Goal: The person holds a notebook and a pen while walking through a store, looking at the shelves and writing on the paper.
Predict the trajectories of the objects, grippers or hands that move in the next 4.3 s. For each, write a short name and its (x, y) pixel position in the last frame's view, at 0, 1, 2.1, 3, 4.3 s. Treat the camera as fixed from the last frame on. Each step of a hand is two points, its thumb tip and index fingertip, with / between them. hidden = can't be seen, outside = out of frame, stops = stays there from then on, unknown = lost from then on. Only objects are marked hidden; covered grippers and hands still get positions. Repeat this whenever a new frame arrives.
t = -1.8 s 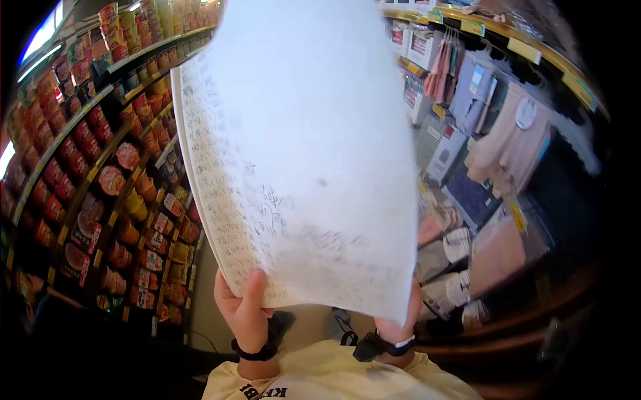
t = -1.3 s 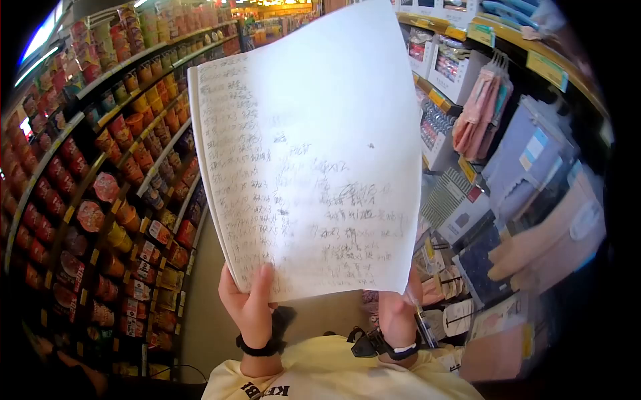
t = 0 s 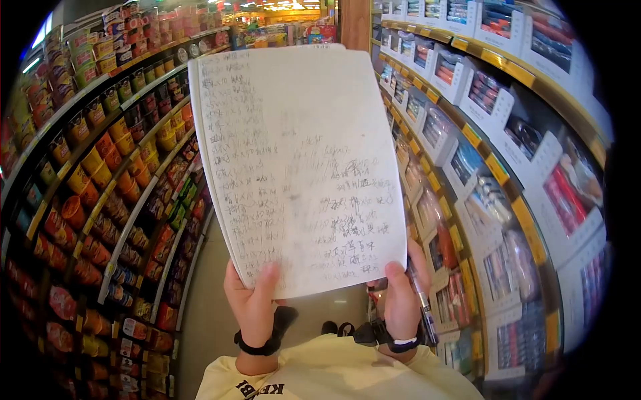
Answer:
white notebook with handwritten pages: (304, 168) (297, 72) (295, 52) (275, 44) (276, 40)
black and clear pen: (423, 302) (333, 89) (313, 57) (289, 46) (284, 41)
left hand: (270, 266)/(258, 250) (283, 93)/(283, 95) (287, 61)/(287, 62) (269, 50)/(268, 52) (272, 44)/(272, 44)
right hand: (392, 264)/(390, 241) (345, 87)/(334, 85) (305, 60)/(305, 58) (283, 49)/(283, 48) (281, 41)/(281, 41)

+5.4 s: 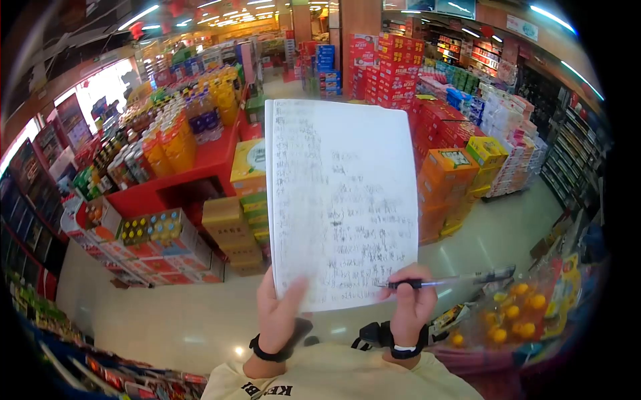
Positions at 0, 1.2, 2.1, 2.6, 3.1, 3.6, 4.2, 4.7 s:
white notebook with handwritten pages: (343, 204) (362, 82) (330, 58) (327, 54) (309, 48) (300, 49) (305, 46) (299, 46)
black and clear pen: (448, 281) (396, 96) (352, 61) (346, 55) (324, 51) (315, 50) (318, 47) (310, 46)
left hand: (302, 282)/(299, 260) (347, 104)/(346, 102) (327, 69)/(325, 70) (325, 62)/(324, 63) (306, 55)/(306, 56) (298, 56)/(298, 56) (303, 51)/(303, 52) (297, 50)/(297, 50)
right hand: (401, 283)/(394, 281) (383, 96)/(380, 98) (345, 62)/(344, 63) (339, 57)/(338, 57) (317, 53)/(317, 52) (309, 52)/(309, 51) (313, 48)/(313, 48) (305, 48)/(305, 47)

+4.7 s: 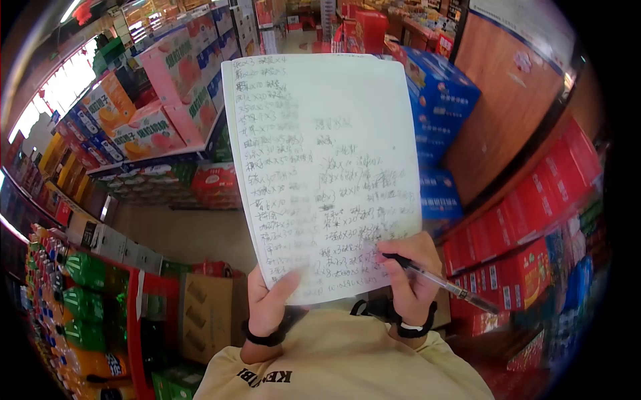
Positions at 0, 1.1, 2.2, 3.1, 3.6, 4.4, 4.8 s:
white notebook with handwritten pages: (325, 175) (297, 29) (277, 15) (298, 5) (290, 0) outside outside
black and clear pen: (441, 282) (345, 38) (301, 16) (316, 5) (304, 2) outside outside
left hand: (292, 275)/(296, 255) (288, 52)/(288, 51) (269, 26)/(270, 26) (292, 14)/(292, 14) (283, 7)/(285, 7) (293, 4)/(293, 4) (301, 2)/(301, 3)
right hand: (386, 263)/(385, 251) (324, 42)/(322, 40) (291, 20)/(290, 19) (309, 8)/(308, 8) (298, 4)/(298, 3) outside outside

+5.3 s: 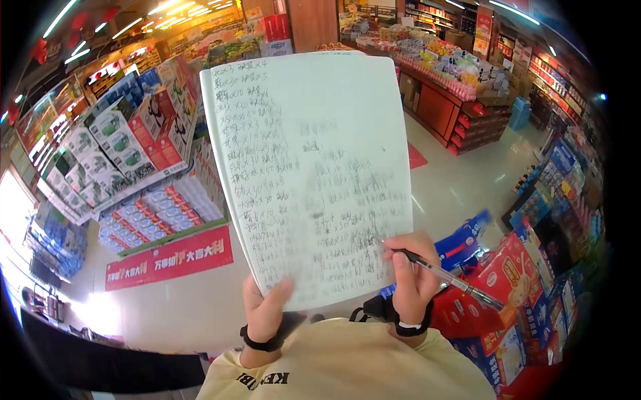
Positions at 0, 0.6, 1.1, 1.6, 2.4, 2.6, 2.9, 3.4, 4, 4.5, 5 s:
white notebook with handwritten pages: (314, 177) (295, 113) (341, 71) (385, 61) (428, 59) (445, 57) (468, 63) (482, 67) (486, 66) (505, 70) (514, 77)
black and clear pen: (444, 275) (372, 143) (397, 89) (418, 77) (443, 71) (460, 68) (477, 73) (488, 75) (492, 72) (512, 78) (520, 84)
left hand: (288, 284)/(289, 258) (277, 167)/(280, 158) (330, 104)/(329, 100) (369, 80)/(371, 78) (413, 67)/(415, 68) (431, 65)/(433, 66) (455, 71)/(456, 71) (470, 70)/(471, 72) (476, 68)/(478, 69) (497, 73)/(498, 74) (506, 79)/(507, 80)
right hand: (396, 254)/(392, 245) (341, 143)/(336, 137) (376, 91)/(373, 86) (405, 77)/(404, 75) (435, 70)/(436, 69) (452, 68)/(453, 66) (474, 73)/(474, 69) (485, 76)/(486, 72) (489, 73)/(490, 70) (509, 77)/(510, 75) (517, 83)/(518, 82)

